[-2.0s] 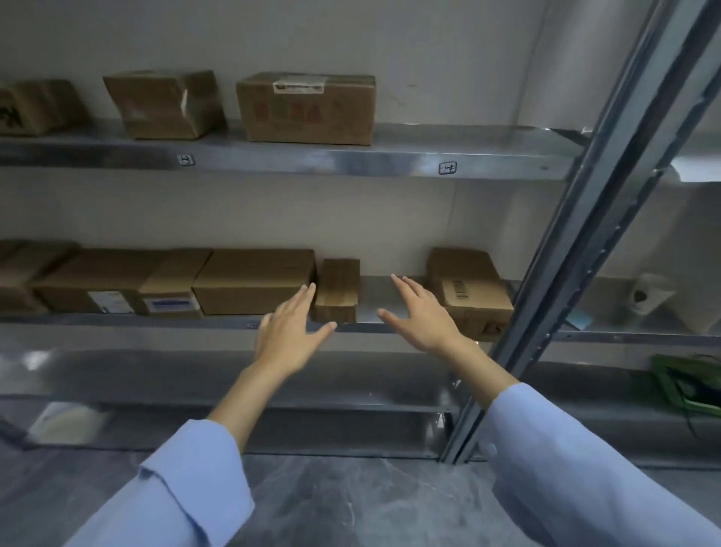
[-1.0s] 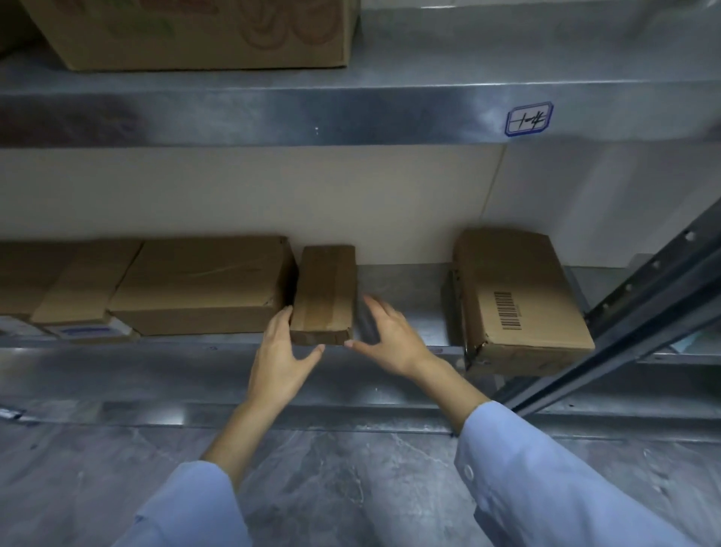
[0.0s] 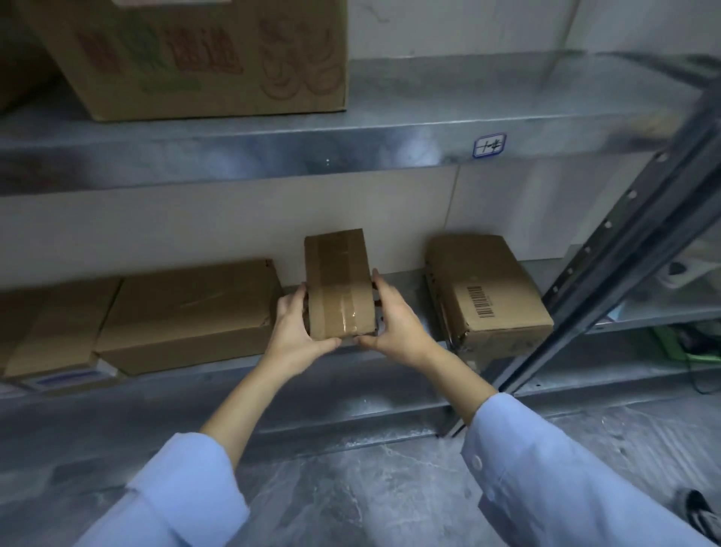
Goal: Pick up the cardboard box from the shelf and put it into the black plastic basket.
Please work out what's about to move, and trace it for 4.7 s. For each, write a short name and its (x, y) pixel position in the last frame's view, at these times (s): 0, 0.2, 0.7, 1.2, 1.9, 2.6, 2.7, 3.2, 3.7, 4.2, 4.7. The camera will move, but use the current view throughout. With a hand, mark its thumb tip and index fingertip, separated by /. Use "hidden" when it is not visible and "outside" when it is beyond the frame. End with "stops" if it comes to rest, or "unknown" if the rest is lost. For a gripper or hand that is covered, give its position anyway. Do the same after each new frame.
small taped cardboard box marked 5082: (339, 284) (352, 278) (369, 263) (373, 268) (402, 271) (388, 254) (382, 246) (387, 243) (417, 250) (417, 264) (401, 271)
left hand: (341, 342)/(307, 283) (349, 332)/(320, 275) (366, 314)/(330, 247) (368, 309)/(338, 251) (358, 309)/(355, 256) (339, 275)/(314, 234) (328, 270)/(306, 232) (329, 275)/(314, 230) (342, 276)/(333, 215) (373, 321)/(363, 253) (376, 331)/(368, 246)
right hand: (351, 338)/(373, 267) (354, 343)/(388, 260) (367, 317)/(403, 246) (378, 307)/(413, 246) (401, 314)/(423, 253) (452, 287)/(481, 240) (456, 271)/(474, 238) (427, 278)/(456, 225) (465, 272)/(482, 231) (479, 261)/(495, 218) (463, 261)/(479, 222)

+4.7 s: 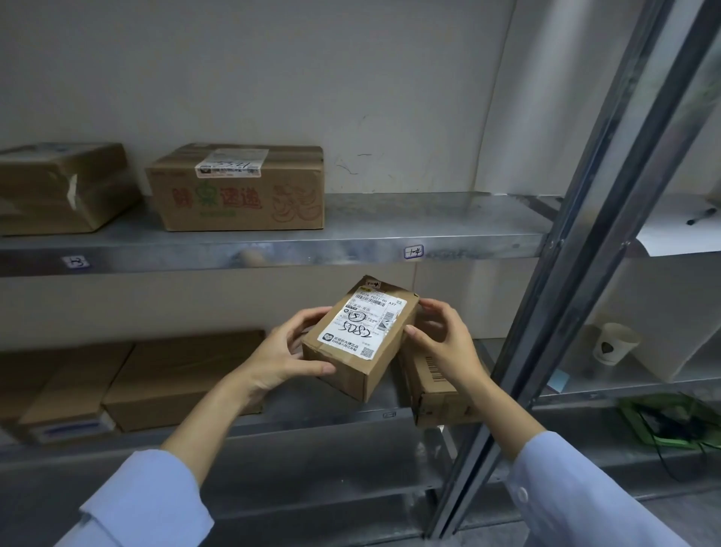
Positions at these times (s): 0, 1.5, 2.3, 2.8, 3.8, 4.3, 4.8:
small taped cardboard box marked 5082: (362, 335) outside hidden hidden hidden outside (506, 440)
left hand: (336, 374)/(335, 314) outside/(597, 515) unknown
right hand: (405, 328)/(418, 301) outside unknown

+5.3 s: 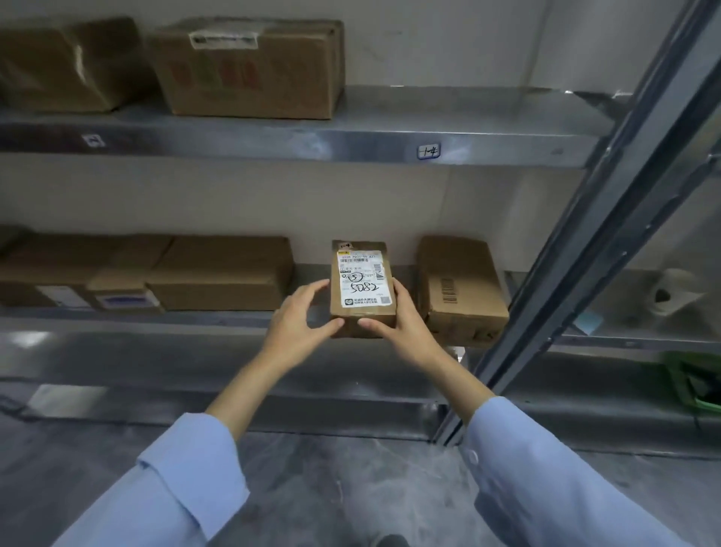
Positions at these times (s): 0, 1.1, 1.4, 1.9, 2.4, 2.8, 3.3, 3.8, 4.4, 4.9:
small taped cardboard box marked 5082: (363, 285) (347, 281) stops
wide cardboard box with blue note marked 1786: (221, 273) (221, 273) (221, 273) (221, 273) (221, 273) (232, 269) (235, 267) (228, 259) (217, 239) (216, 240)
left hand: (340, 318)/(327, 279) (310, 289)/(295, 258) (293, 277)/(276, 248) (207, 280)/(182, 254) (181, 286)/(161, 258) (192, 288)/(173, 260) (198, 283)/(178, 250) (181, 277)/(159, 247) (161, 265)/(141, 235) (160, 272)/(141, 244)
right hand: (358, 322)/(382, 274) (343, 316)/(366, 279) (343, 267)/(360, 240) (280, 259)/(300, 226) (238, 289)/(272, 254) (254, 289)/(281, 257) (255, 286)/(285, 244) (254, 270)/(291, 241) (250, 260)/(294, 246) (245, 265)/(290, 237)

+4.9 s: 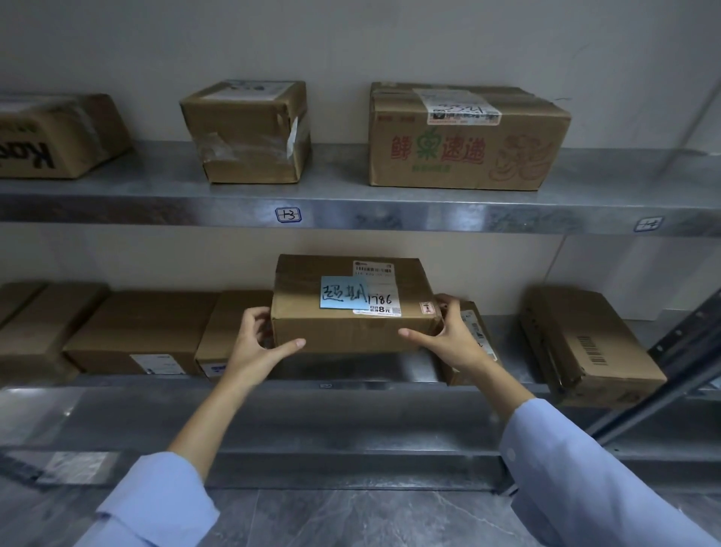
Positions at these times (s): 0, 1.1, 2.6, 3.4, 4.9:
left hand: (304, 343)/(274, 311) (312, 351)/(277, 298) outside unknown
right hand: (401, 334)/(431, 298) (403, 350)/(444, 279) unknown

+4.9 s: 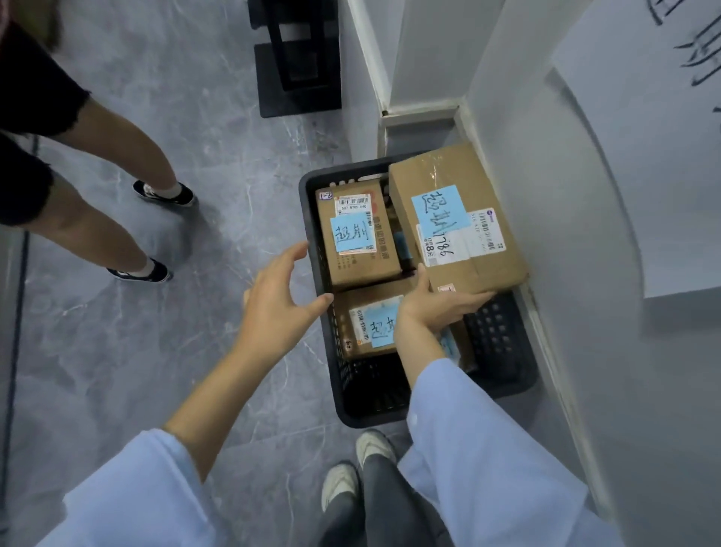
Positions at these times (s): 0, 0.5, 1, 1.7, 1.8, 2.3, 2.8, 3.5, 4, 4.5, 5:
left hand: (331, 290)/(307, 237) (321, 292)/(300, 246) (321, 294)/(303, 248) (274, 273)/(231, 214) (242, 278)/(190, 217) outside unknown

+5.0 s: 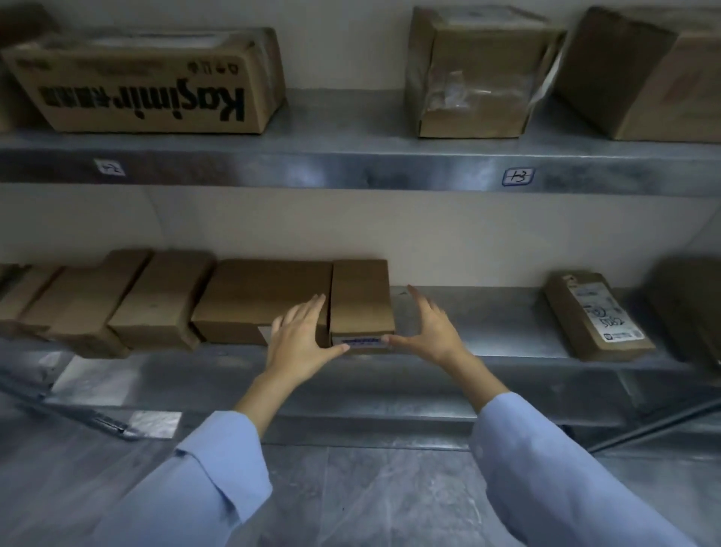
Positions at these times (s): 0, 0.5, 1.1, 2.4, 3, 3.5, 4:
small cardboard box with purple and white label: (362, 305) (363, 301) (379, 291) (399, 282) (404, 282) (398, 300) (394, 299)
left hand: (348, 340)/(321, 289) (358, 335)/(333, 289) (375, 332)/(346, 278) (385, 315)/(364, 282) (402, 321)/(369, 277) (390, 340)/(366, 293) (384, 341)/(363, 298)
right hand: (381, 338)/(412, 284) (370, 342)/(391, 290) (386, 336)/(409, 284) (409, 298)/(430, 276) (409, 318)/(434, 275) (404, 340)/(428, 284) (402, 341)/(423, 291)

